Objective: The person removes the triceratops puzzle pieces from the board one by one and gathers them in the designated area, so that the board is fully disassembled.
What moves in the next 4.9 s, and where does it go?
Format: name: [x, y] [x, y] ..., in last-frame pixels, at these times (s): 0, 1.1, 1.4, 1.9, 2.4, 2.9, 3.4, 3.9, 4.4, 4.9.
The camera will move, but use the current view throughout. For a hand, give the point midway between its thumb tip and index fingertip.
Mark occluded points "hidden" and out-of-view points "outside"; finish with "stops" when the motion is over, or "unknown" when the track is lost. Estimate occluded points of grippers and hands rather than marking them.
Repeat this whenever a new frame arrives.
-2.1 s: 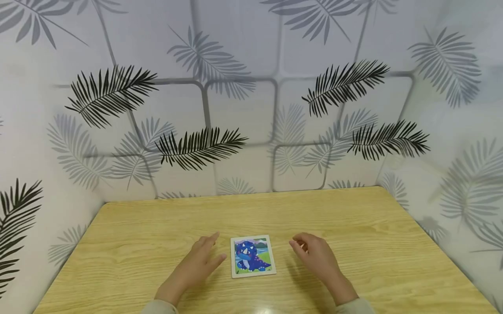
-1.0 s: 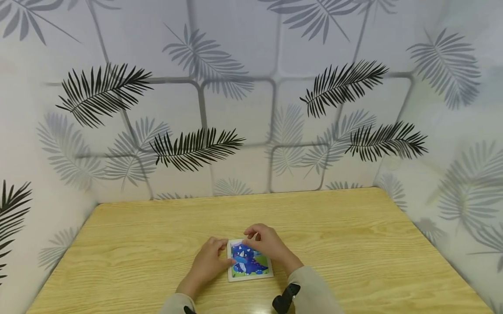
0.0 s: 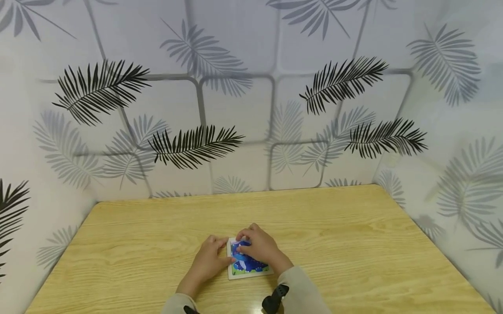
blue and pale pink corner puzzle piece: [237, 246] [237, 246] [237, 246] [237, 246] [237, 246] [237, 246] [237, 246] [237, 245] [240, 239] [282, 233]
right hand: [240, 238] [239, 238] [239, 238] [241, 239] [241, 240] [239, 240] [240, 236] [238, 238] [244, 227] [281, 221]

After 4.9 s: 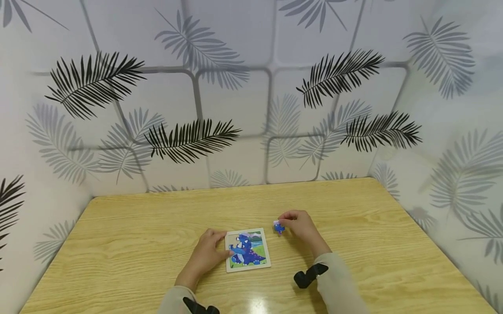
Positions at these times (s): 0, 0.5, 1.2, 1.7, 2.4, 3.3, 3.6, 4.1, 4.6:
blue dinosaur head edge puzzle piece: [245, 239] [245, 239] [245, 239] [245, 239] [244, 238] [245, 237] [258, 226] [289, 222] [297, 228]
right hand: [278, 215] [282, 218] [267, 215] [247, 227] [246, 230] [249, 227] [261, 217] [290, 214] [297, 217]

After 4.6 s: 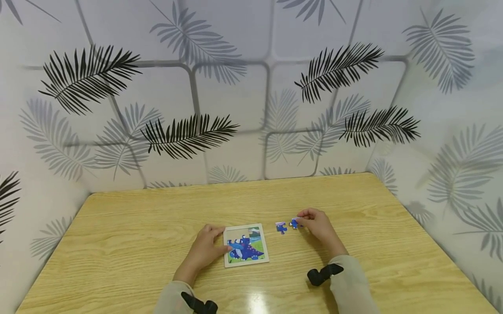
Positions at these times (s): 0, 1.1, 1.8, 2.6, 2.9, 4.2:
gray-green mountain corner puzzle piece: [255, 233] [255, 233] [255, 233] [255, 232] [254, 232] [298, 215]
right hand: [295, 213] [293, 209] [260, 220] [255, 226] [256, 225] [296, 208]

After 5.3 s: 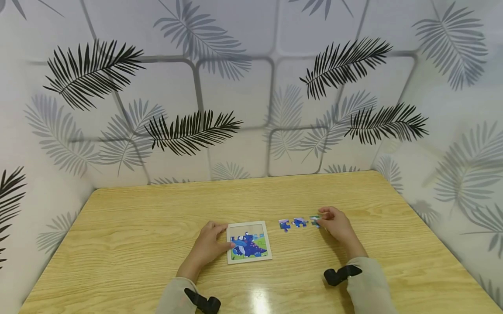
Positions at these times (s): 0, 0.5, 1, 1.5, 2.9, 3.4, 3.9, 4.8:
light blue dinosaur snout edge puzzle piece: [237, 243] [237, 243] [237, 243] [237, 243] [237, 241] [240, 236] [281, 234] [288, 237]
right hand: [314, 211] [315, 211] [292, 209] [257, 219] [243, 233] [246, 225] [283, 223] [291, 223]

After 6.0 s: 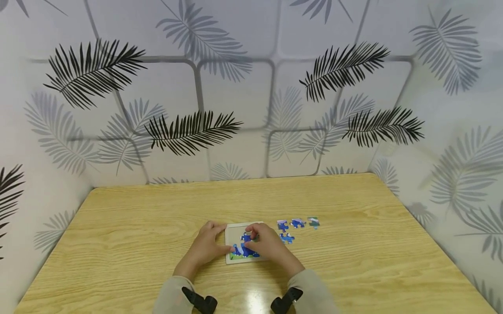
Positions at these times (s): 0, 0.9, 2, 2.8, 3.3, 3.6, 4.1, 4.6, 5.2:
dark blue dinosaur body puzzle piece: [246, 239] [247, 237] [302, 233] stops
right hand: [247, 231] [247, 231] [301, 222] [305, 222] [297, 220] [282, 220] [261, 228] [254, 233] [254, 233]

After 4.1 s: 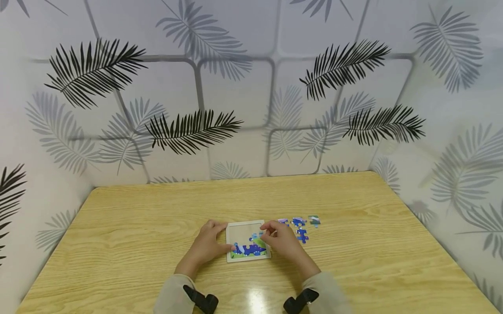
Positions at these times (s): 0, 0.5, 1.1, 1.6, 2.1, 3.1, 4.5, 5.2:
green and light blue edge puzzle piece: [258, 240] [256, 239] [258, 237] [259, 236] [263, 236] [316, 233] hidden [317, 234]
right hand: [262, 227] [255, 232] [255, 231] [257, 230] [266, 224] [316, 223] [303, 221] [249, 234]

